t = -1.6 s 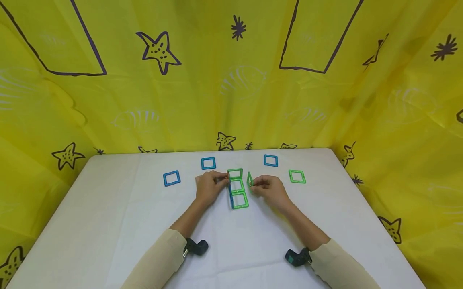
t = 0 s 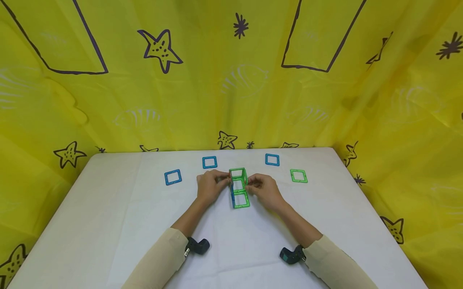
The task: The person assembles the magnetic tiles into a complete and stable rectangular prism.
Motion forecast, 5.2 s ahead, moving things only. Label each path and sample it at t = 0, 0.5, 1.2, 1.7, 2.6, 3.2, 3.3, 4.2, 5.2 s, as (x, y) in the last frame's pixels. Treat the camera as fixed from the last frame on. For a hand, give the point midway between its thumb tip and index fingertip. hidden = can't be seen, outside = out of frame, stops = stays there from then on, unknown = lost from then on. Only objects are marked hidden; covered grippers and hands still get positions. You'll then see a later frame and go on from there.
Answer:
green square magnetic tile: (299, 176) (299, 176) (299, 176) (299, 176) (300, 176) (298, 174) (298, 173) (294, 182) (277, 187)
right hand: (249, 186) (251, 186) (275, 176) (292, 170) (304, 175) (304, 171) (304, 171) (303, 178) (283, 194)

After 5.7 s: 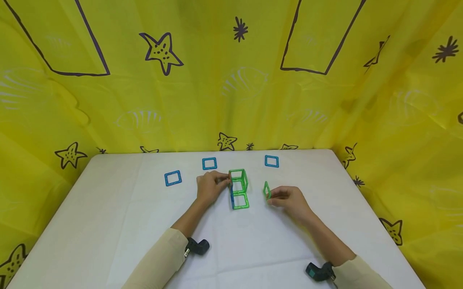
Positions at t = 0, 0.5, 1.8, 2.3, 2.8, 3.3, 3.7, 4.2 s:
green square magnetic tile: (267, 191) (258, 195) (249, 197) (249, 197) (250, 194) (252, 191) (249, 193) hidden
left hand: (233, 178) (233, 178) (233, 178) (233, 178) (230, 182) (227, 189) stops
right hand: (272, 200) (262, 205) (253, 205) (253, 206) (257, 204) (261, 196) (259, 199) (247, 212)

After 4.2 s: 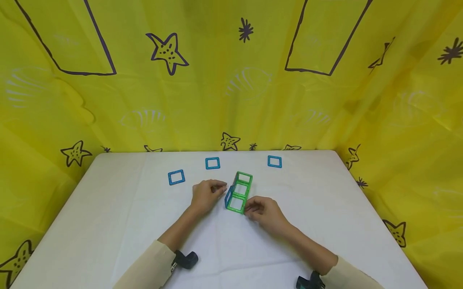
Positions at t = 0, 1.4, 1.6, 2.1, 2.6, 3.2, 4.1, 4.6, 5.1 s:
blue square magnetic tile: (176, 177) (177, 178) (177, 179) (180, 178) (190, 179) (207, 187) (219, 191) (222, 192) (223, 192)
left hand: (229, 186) (182, 177) (182, 177) (184, 179) (194, 181) (211, 188) (223, 192) (227, 192) (229, 194)
right hand: (250, 211) (262, 198) (264, 200) (261, 195) stops

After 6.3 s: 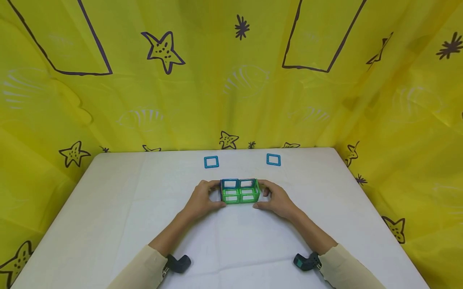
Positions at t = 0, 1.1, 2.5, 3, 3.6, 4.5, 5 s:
blue square magnetic tile: (211, 162) (211, 162) (211, 162) (212, 162) (213, 164) (216, 167) (221, 168)
left hand: (227, 194) (219, 184) (210, 163) (211, 163) (212, 165) (216, 168) (220, 170)

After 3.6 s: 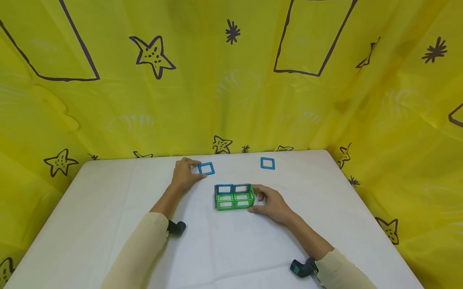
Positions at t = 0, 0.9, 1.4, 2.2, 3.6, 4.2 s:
blue square magnetic tile: (206, 169) (210, 172) (214, 174) (222, 189) stops
left hand: (206, 169) (209, 173) (214, 175) (223, 190) (225, 193) (221, 199)

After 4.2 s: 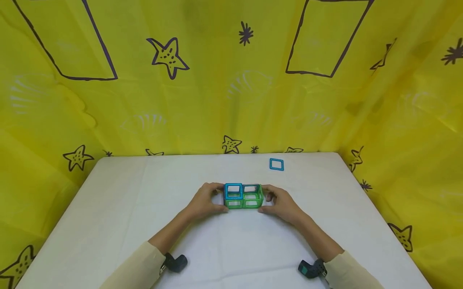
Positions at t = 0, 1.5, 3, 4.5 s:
blue square magnetic tile: (276, 165) (276, 165) (276, 166) (267, 174)
right hand: (262, 199) (283, 168) (282, 166) (272, 175)

